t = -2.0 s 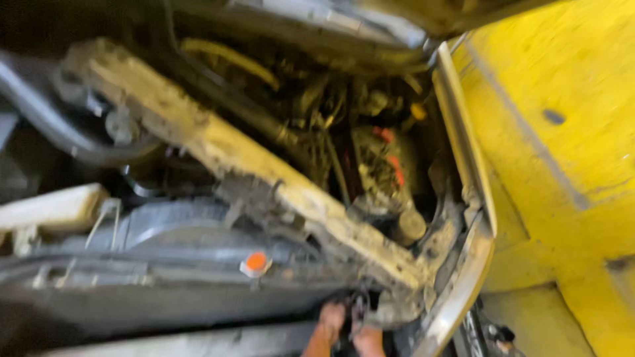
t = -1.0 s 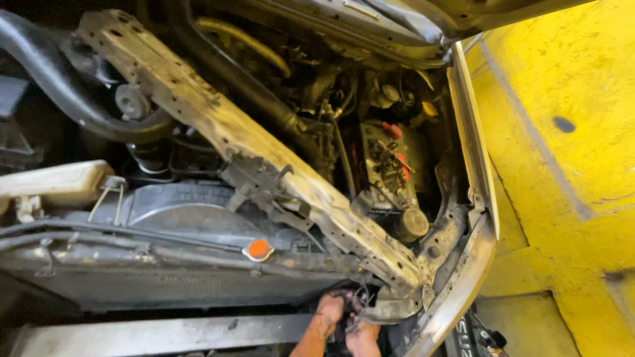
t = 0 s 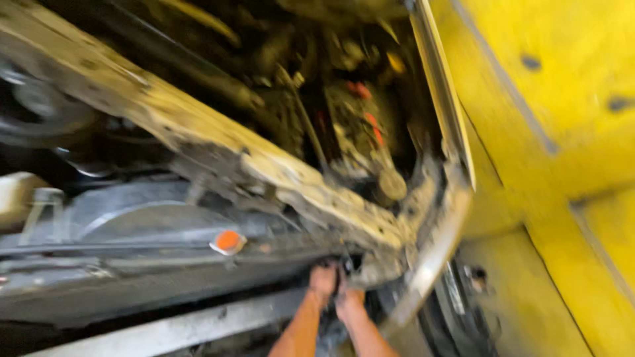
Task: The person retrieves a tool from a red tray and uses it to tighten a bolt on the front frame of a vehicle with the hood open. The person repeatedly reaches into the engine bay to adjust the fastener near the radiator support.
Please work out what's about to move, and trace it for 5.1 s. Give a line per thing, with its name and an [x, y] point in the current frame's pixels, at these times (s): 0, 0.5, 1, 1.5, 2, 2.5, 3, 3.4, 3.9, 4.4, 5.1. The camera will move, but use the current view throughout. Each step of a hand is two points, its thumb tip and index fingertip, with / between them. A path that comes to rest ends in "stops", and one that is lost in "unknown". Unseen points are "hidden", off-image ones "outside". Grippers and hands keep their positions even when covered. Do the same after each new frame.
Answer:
left hand: [337, 256]/[338, 261] [341, 260]/[347, 255] [337, 259]/[345, 255] [336, 261]/[342, 255] [342, 258]/[349, 256] [339, 262]/[345, 258] [335, 262]/[342, 259] [338, 263]/[343, 263] [335, 261]/[339, 256] [331, 264]/[334, 259] [329, 251]/[333, 246]
right hand: [342, 258]/[345, 252] [340, 261]/[346, 256] [343, 265]/[347, 262] [339, 268]/[340, 267] [339, 267]/[339, 264] [335, 268]/[341, 265] [337, 267]/[338, 264] [339, 263]/[342, 263] [341, 269]/[341, 263] [338, 271]/[338, 268] [334, 262]/[337, 257]

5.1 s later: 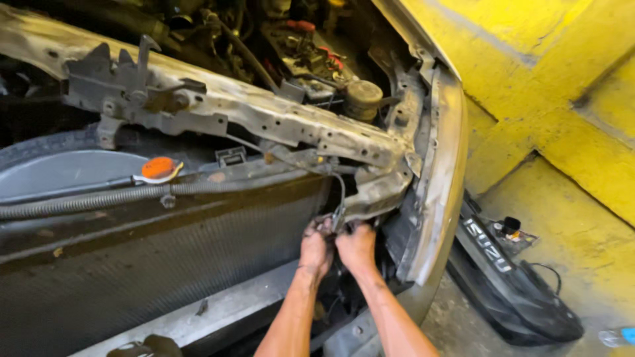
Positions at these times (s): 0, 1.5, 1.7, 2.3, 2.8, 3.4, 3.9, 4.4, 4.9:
right hand: [338, 222]/[341, 217] [330, 212]/[337, 209] [325, 213]/[339, 208] [332, 216]/[335, 209] [332, 218]/[334, 210] [333, 214]/[338, 209] stops

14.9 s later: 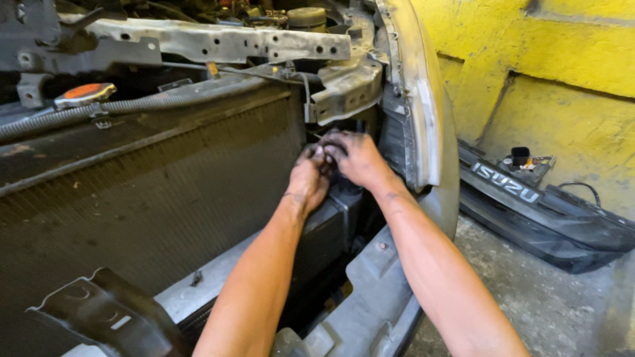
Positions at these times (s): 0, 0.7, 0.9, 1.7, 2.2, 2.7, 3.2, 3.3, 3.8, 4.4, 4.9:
thin metal pick tool: [321, 140] [340, 131] [342, 132] [334, 133] [329, 134] [325, 143] [312, 134] [312, 134] [310, 137] [311, 138] [317, 141]
right hand: [327, 150]/[325, 143] [331, 142]/[332, 142] [330, 144]/[331, 143] [328, 145]/[327, 133] [327, 146]/[324, 139] [333, 154]/[324, 141] [331, 156]/[321, 140] [330, 155]/[319, 141] [332, 159]/[318, 141] [333, 159]/[320, 128] [323, 148]/[317, 140]

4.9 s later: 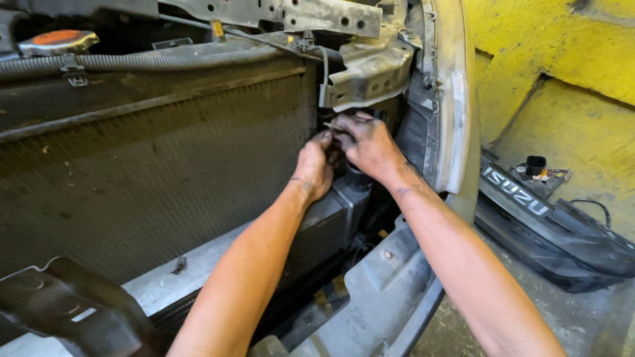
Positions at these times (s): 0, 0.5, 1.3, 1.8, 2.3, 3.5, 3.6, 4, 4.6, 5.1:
thin metal pick tool: [333, 127] [342, 121] [346, 123] [350, 121] [355, 123] hidden hidden hidden hidden hidden
left hand: [332, 130]/[338, 134] [336, 121]/[346, 133] [314, 205]/[310, 196] [318, 139]/[310, 133] [327, 133]/[347, 129] [332, 144]/[333, 132] [329, 146]/[334, 133] [335, 162]/[336, 151] [342, 162]/[345, 152] [339, 157]/[345, 153]
right hand: [338, 136]/[334, 126] [342, 127]/[345, 116] [341, 130]/[338, 118] [338, 134]/[342, 121] [338, 136]/[344, 125] [330, 138]/[326, 133] [326, 140]/[325, 135] [334, 141]/[345, 137] [339, 142]/[351, 149] [342, 149]/[343, 155]

